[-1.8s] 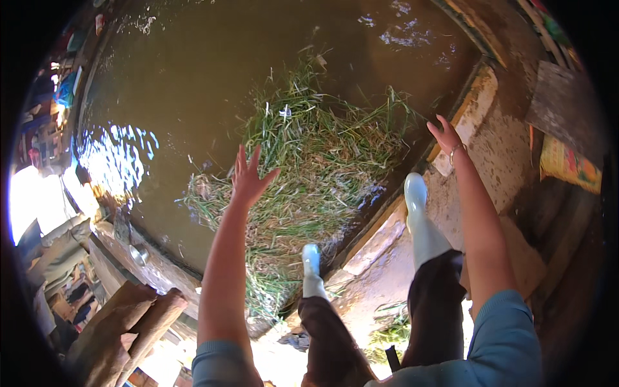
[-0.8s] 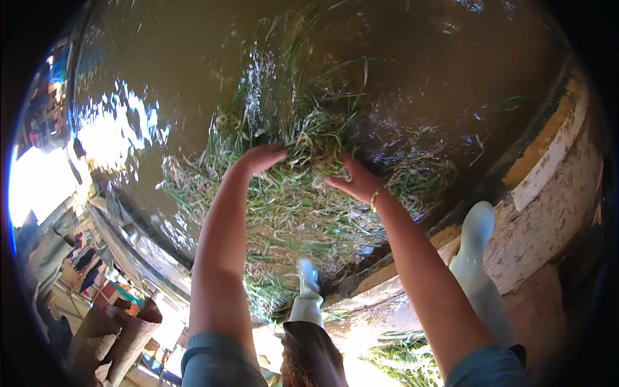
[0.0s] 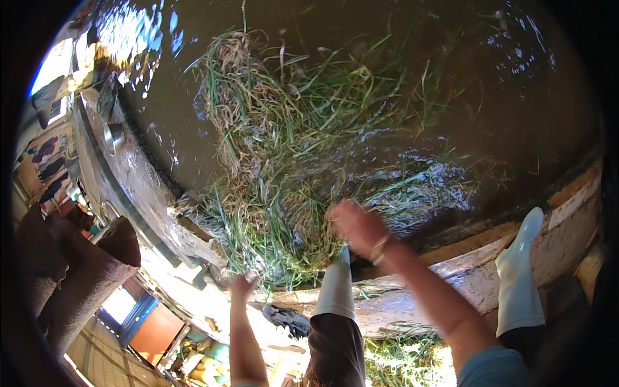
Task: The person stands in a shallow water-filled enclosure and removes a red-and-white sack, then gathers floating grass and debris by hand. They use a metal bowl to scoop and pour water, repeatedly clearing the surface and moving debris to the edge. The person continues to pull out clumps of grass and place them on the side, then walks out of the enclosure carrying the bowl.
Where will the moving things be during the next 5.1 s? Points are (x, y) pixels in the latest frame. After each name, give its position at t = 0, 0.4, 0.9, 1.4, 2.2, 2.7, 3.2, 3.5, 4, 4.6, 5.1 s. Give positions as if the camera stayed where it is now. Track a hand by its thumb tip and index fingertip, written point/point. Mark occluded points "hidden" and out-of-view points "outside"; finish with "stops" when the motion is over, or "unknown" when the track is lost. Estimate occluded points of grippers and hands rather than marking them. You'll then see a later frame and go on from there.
large bundle of green grass: (280, 198) (283, 181) (283, 192) (293, 235) (280, 239) (285, 244) (304, 251) (277, 247) (288, 245) (273, 256) (290, 258)
left hand: (257, 272)/(249, 268) (217, 92)/(188, 101) (261, 114)/(248, 103) (293, 279)/(287, 268) (230, 183)/(223, 178) (274, 274)/(269, 261) (290, 281)/(288, 273) (261, 287)/(256, 271) (247, 189)/(237, 180) (268, 279)/(269, 271) (276, 279)/(273, 271)
right hand: (352, 221)/(347, 211) (430, 49)/(448, 49) (251, 157)/(269, 143) (281, 296)/(281, 290) (228, 145)/(241, 134) (285, 284)/(290, 277) (301, 199)/(280, 181) (326, 162)/(337, 144) (323, 214)/(340, 200) (269, 302)/(275, 289) (310, 256)/(307, 241)

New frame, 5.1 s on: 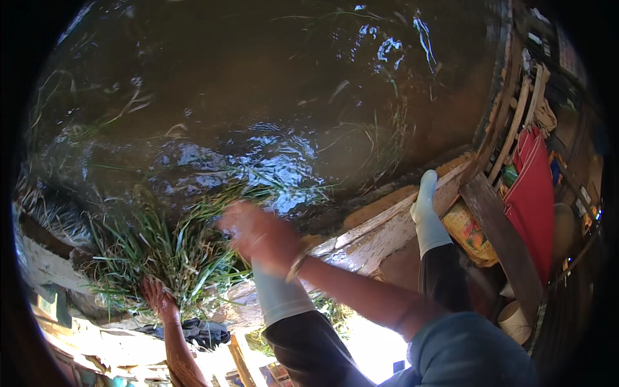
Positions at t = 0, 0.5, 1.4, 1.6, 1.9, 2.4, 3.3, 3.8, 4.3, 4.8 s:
large bundle of green grass: (174, 252) (172, 258) (166, 240) (159, 248) (163, 250) (163, 250) (203, 225) (230, 324) outside hidden
left hand: (166, 287)/(155, 276) (154, 287)/(146, 274) (175, 275)/(165, 265) (176, 283)/(159, 272) (184, 288)/(150, 293) (140, 272)/(113, 286) (191, 282)/(176, 267) outside outside (368, 342)/(367, 344)
right hand: (250, 239)/(243, 219) (380, 140)/(379, 140) (199, 193)/(210, 158) (180, 218)/(183, 180) (185, 243)/(187, 194) (190, 225)/(204, 183) (212, 215)/(219, 200) (233, 317)/(222, 281) outside/(300, 384) (286, 334)/(270, 326)

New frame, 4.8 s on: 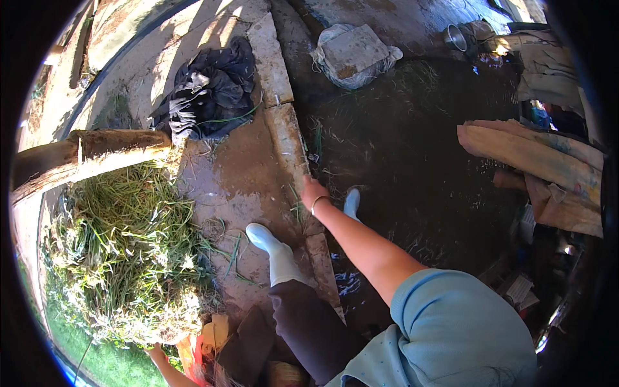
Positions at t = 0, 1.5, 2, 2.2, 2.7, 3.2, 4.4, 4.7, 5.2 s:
small handful of grass scraps: hidden (333, 196) (121, 301) hidden hidden hidden hidden hidden hidden
left hand: (156, 339)/(144, 342) (328, 202)/(335, 197) (111, 311)/(118, 300) (130, 348)/(130, 342) (237, 161)/(249, 169) (302, 122)/(299, 125) (446, 32)/(445, 34) (446, 54)/(445, 57) (435, 81)/(435, 85)
right hand: (303, 192)/(303, 180) (337, 208)/(335, 206) (369, 204)/(367, 186) (391, 210)/(390, 198) (412, 180)/(407, 174) (439, 112)/(440, 108) (446, 87)/(450, 92) (447, 93)/(453, 101) (428, 76)/(426, 83)

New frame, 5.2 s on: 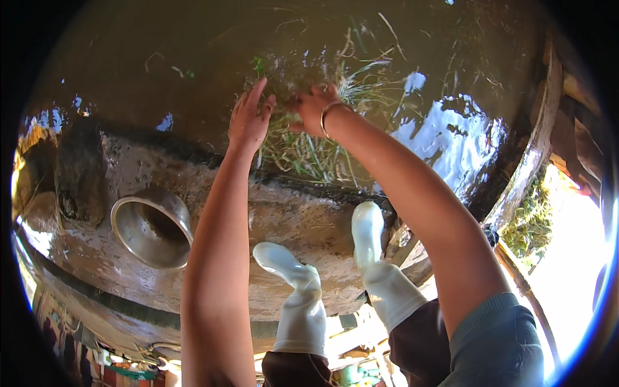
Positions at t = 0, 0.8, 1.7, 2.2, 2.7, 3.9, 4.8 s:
small clump of green grass: (309, 131) (327, 161) (404, 338) hidden hidden hidden hidden
left hand: (274, 101)/(266, 84) (315, 139)/(316, 151) (298, 228)/(302, 205) (253, 135)/(261, 133) (301, 146)/(300, 140) (208, 282)/(218, 271) (171, 310)/(168, 301)
right hand: (289, 124)/(288, 101) (329, 145)/(324, 155) (404, 339)/(414, 327) (366, 116)/(360, 109) (396, 135)/(395, 127) (285, 158)/(261, 162) (133, 249)/(143, 223)

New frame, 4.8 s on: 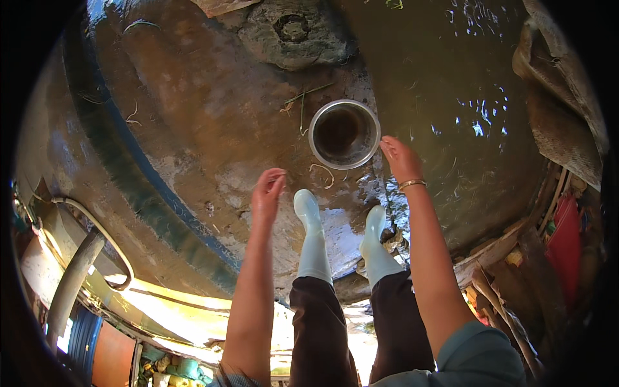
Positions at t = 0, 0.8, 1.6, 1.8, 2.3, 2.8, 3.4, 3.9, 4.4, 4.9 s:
round metal bowl: (344, 134) (344, 132) (257, 225) (195, 269) (73, 291) hidden hidden hidden hidden hidden
left hand: (282, 179)/(278, 171) (302, 160)/(296, 154) (255, 246)/(248, 250) (209, 284)/(214, 287) (89, 288)/(95, 286) unknown
right hand: (386, 142)/(386, 137) (386, 121)/(385, 114) (423, 216)/(424, 217) (430, 212)/(429, 218) outside unknown

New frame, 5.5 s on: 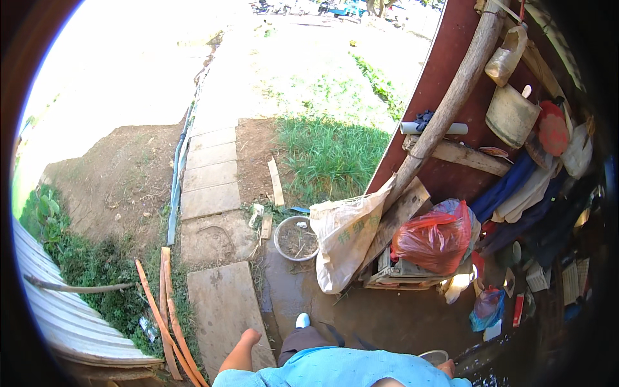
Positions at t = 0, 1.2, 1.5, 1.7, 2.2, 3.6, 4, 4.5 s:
round metal bowl: (434, 359) (417, 309) (411, 331) (403, 371) outside (465, 361) (492, 308) (504, 293)
left hand: (261, 335)/(258, 336) (284, 281)/(288, 280) (297, 313)/(297, 316) (296, 300)/(295, 304) (333, 305)/(333, 307) (462, 287)/(458, 287) (467, 288)/(463, 289) (479, 288)/(476, 290)
right hand: (442, 365)/(447, 362) (437, 316)/(442, 313) (426, 344)/(434, 342) (412, 382)/(416, 384) outside (466, 375)/(466, 378) (494, 318)/(492, 321) (506, 303)/(504, 304)

